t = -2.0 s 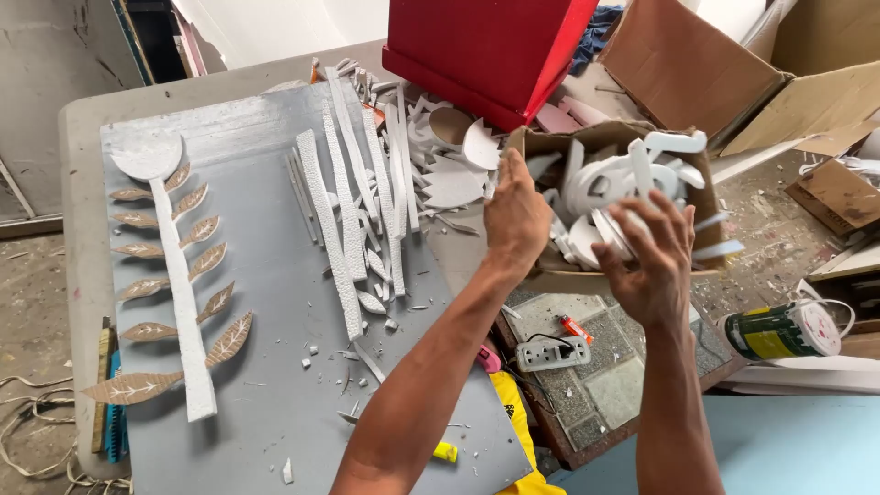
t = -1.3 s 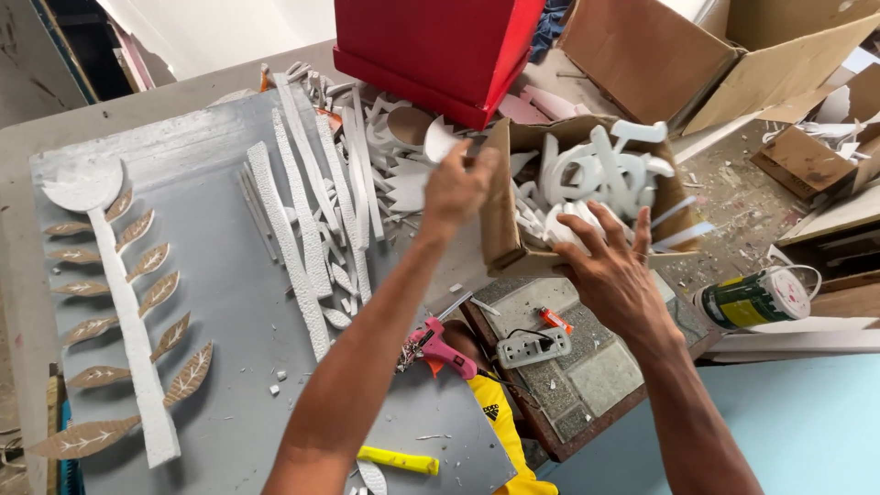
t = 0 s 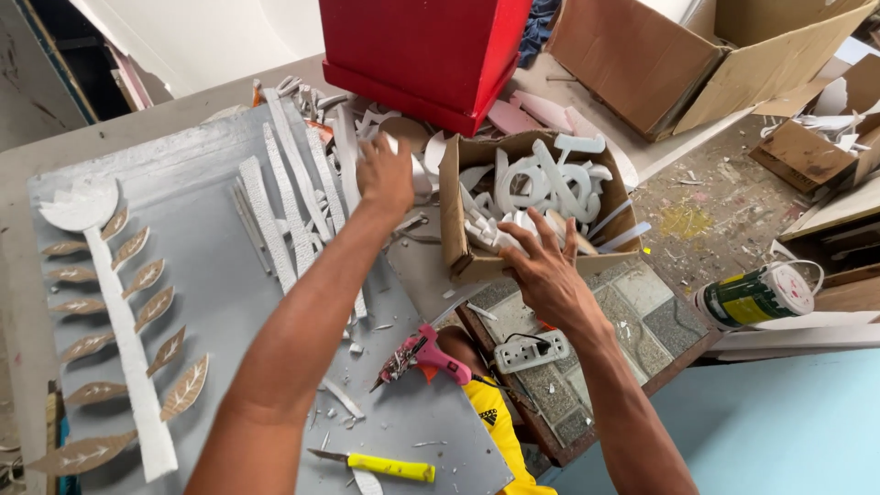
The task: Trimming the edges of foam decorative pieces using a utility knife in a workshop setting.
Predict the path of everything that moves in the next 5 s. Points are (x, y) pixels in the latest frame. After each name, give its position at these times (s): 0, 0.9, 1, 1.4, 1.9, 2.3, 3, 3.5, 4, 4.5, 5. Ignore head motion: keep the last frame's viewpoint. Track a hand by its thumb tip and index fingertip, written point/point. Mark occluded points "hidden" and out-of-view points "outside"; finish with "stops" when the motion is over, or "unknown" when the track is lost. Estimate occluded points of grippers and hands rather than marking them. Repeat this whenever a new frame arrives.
small cardboard box of foam cutouts: (539, 203) (468, 200) stops
large zigzag foam tulip piece: (413, 176) (371, 218) (384, 216) (396, 260) (303, 419) (275, 466) (220, 458) outside outside outside outside
medium zigzag foam tulip piece: hidden hidden hidden (462, 200) (477, 186) (365, 337) (293, 400) outside outside outside outside
small zigzag foam tulip piece: hidden hidden hidden hidden hidden hidden (320, 373) (335, 403) (335, 373) (342, 364) (342, 364)
small white foam leaf: (367, 481) (367, 481) (367, 481) (367, 481) (367, 481) (367, 481) (367, 481) (367, 481) (367, 481) (367, 481) (354, 493)
left hand: (394, 190)/(398, 144) (346, 240)/(378, 181) (358, 235)/(390, 180) (383, 284)/(398, 217) (308, 431)/(301, 376) (276, 465)/(278, 413) outside/(126, 452) outside outside outside outside
right hand: (505, 272)/(503, 261) (478, 218)/(482, 213) (458, 227)/(474, 209) (479, 213)/(486, 212) (503, 196)/(499, 181) (390, 325)/(392, 283) (306, 387)/(317, 351) (305, 385)/(298, 363) (324, 367)/(322, 340) (362, 469)/(357, 455) outside

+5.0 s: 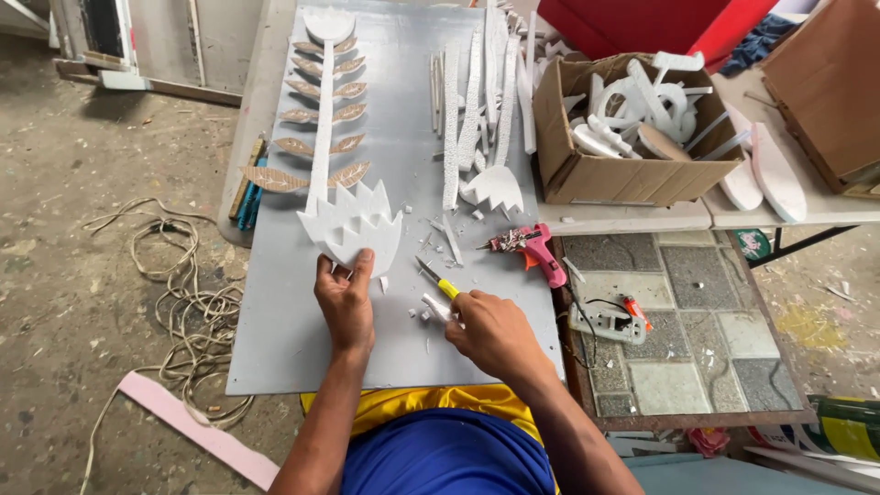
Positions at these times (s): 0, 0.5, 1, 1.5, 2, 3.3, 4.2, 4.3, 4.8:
large zigzag foam tulip piece: (351, 212) (359, 202) (335, 198) (371, 194) (391, 191) (402, 194) stops
medium zigzag foam tulip piece: (363, 243) (371, 234) (349, 230) (380, 225) (399, 224) stops
left hand: (366, 246)/(349, 239) (377, 234)/(361, 232) (354, 229)/(339, 224) (386, 227)/(367, 220) (398, 223)/(382, 218) (392, 222)/(395, 224) (386, 221)/(398, 224) (386, 220)/(398, 223) (391, 225)/(398, 229)
right hand: (449, 325)/(455, 315) (509, 152)/(516, 149) (405, 297)/(383, 289) (444, 336)/(430, 333) (475, 168)/(473, 167) (416, 225)/(428, 210) (411, 230)/(427, 207) (412, 230)/(426, 210) (415, 226)/(424, 214)

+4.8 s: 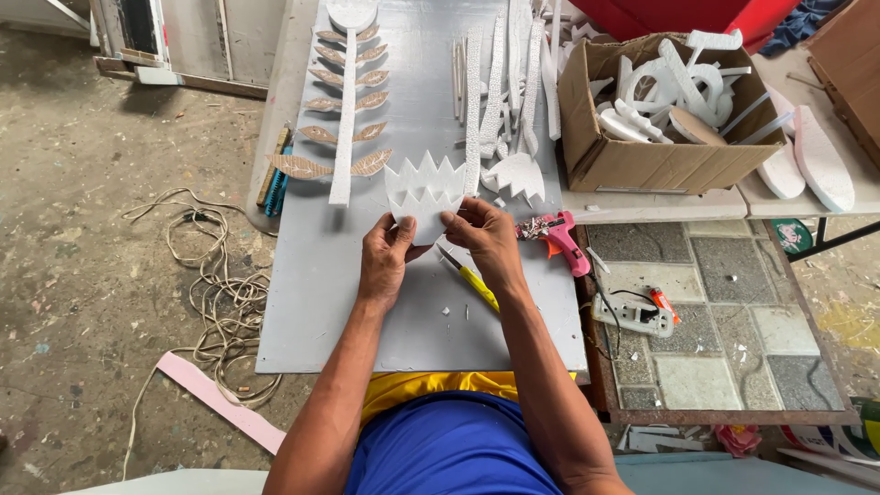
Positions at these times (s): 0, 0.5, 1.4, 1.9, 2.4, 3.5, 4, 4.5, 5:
large zigzag foam tulip piece: (425, 183) (431, 184) (412, 189) (412, 187) (425, 184) (434, 218) stops
medium zigzag foam tulip piece: (425, 216) (429, 217) (421, 216) (421, 215) (427, 218) (402, 233) (400, 231) stops
pink hot glue gun: (554, 235) (554, 235) (544, 231) (553, 227) (544, 202) (469, 198) (471, 208) (471, 211) (481, 210)
left hand: (413, 213)/(421, 217) (421, 215)/(422, 214) (413, 215)/(412, 216) (412, 215)/(406, 206) (429, 228)/(392, 188) (387, 249)/(371, 217) stops
right hand: (437, 214)/(447, 203) (438, 214)/(448, 204) (545, 254)/(566, 237) (549, 251)/(557, 235) (544, 213)/(541, 207) (460, 198)/(469, 202) (460, 204)/(468, 208) (462, 209)/(467, 213) (471, 208)/(477, 211)

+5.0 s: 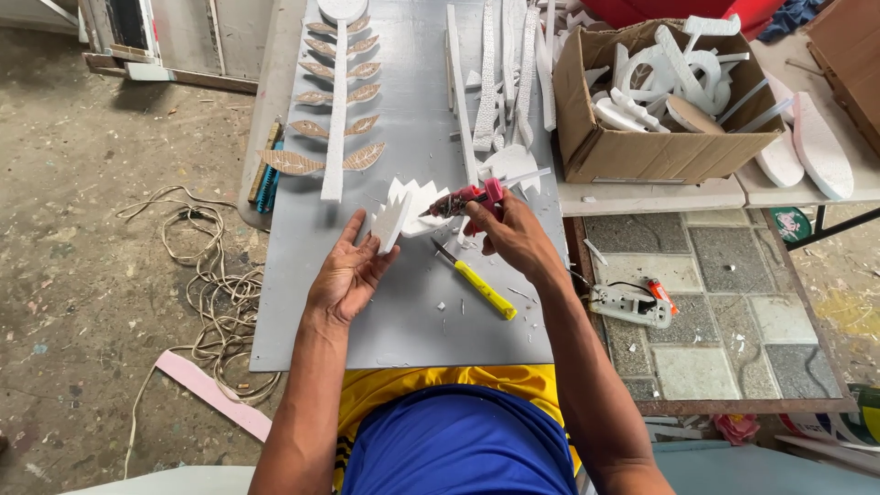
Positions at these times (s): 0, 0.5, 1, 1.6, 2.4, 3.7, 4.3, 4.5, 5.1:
large zigzag foam tulip piece: (419, 210) (419, 210) (419, 210) (419, 210) (419, 210) (420, 201) (415, 201) (415, 189) (414, 170)
medium zigzag foam tulip piece: (389, 223) (389, 223) (389, 223) (391, 223) (390, 222) (387, 221) (388, 221) (384, 220) (416, 207)
pink hot glue gun: (472, 202) (478, 201) (473, 199) (509, 202) (544, 228) stops
left hand: (374, 240)/(360, 215) (374, 241)/(359, 217) (375, 241)/(359, 216) (374, 242)/(358, 216) (375, 240)/(357, 216) (375, 238)/(356, 214) (376, 238)/(357, 213) (375, 237)/(365, 214) (398, 218)/(384, 206)
right hand: (463, 200)/(470, 203) (471, 197)/(480, 203) (465, 205)/(475, 204) (503, 199)/(508, 208) (475, 233)/(473, 224) (430, 234)/(435, 238) (436, 205)/(445, 205) (438, 197)/(455, 191) (438, 200)/(437, 188)

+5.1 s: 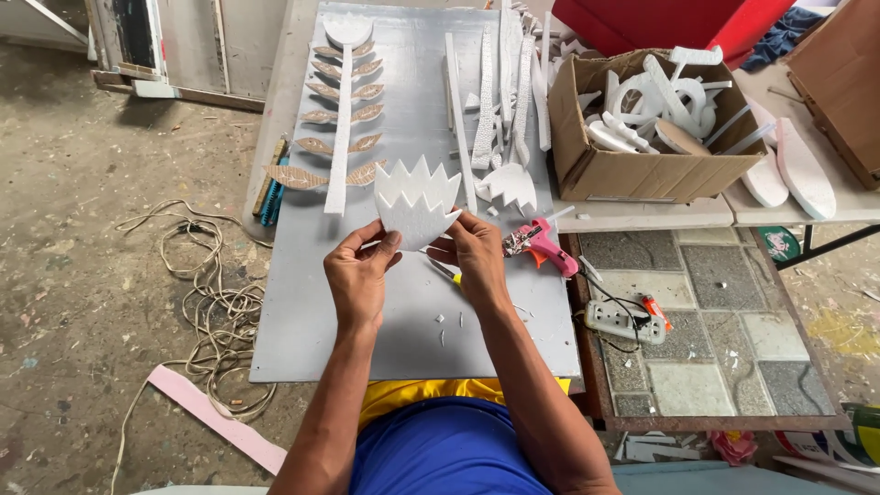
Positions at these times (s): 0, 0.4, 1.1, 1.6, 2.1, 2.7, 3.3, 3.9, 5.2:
large zigzag foam tulip piece: (418, 187) (416, 186) (420, 177) (431, 177) stops
left hand: (400, 233)/(386, 221) (395, 233)/(370, 218) (393, 223)/(366, 204) (400, 218)/(390, 204) (399, 219)/(391, 207) (403, 221)/(388, 206) (405, 223)/(389, 207) (407, 222)/(389, 207) (399, 210)/(375, 193)
right hand: (438, 216)/(437, 205) (441, 215)/(436, 202) (440, 220)/(445, 204) (451, 218)/(454, 203) (447, 214)/(453, 197) (454, 216)/(451, 202) stops

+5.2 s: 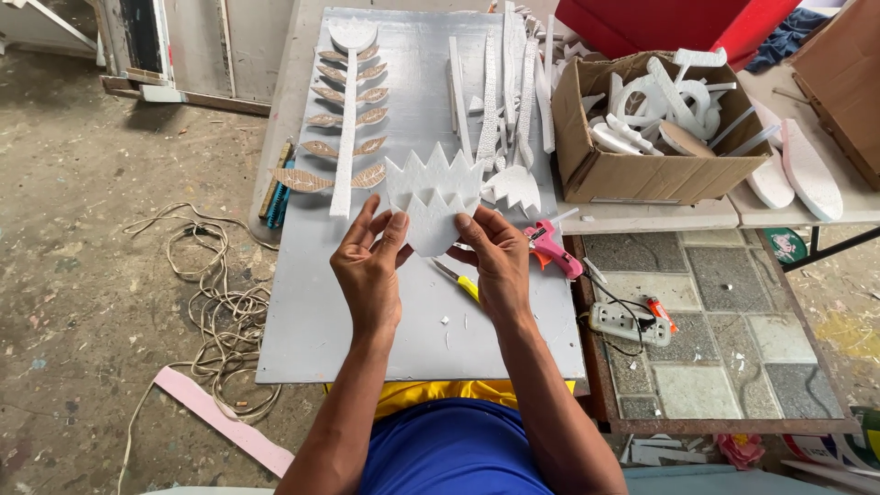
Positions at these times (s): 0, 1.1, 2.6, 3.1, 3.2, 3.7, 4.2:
large zigzag foam tulip piece: (435, 179) (435, 184) (364, 156) (394, 171) (373, 164) (407, 190) (375, 170)
medium zigzag foam tulip piece: (432, 224) (432, 228) (356, 189) (400, 207) (379, 200) (414, 226) (380, 206)
left hand: (403, 214)/(378, 197) (380, 202)/(383, 216) (377, 193)/(369, 190) (405, 216)/(395, 209) (390, 205)/(381, 200) (418, 227)/(414, 234) (391, 222)/(387, 235)
right hand: (460, 215)/(460, 203) (461, 219)/(461, 209) (412, 258)/(415, 280) (420, 250)/(415, 260) (414, 264)/(412, 284) (419, 256)/(417, 260) (411, 272)/(420, 301)

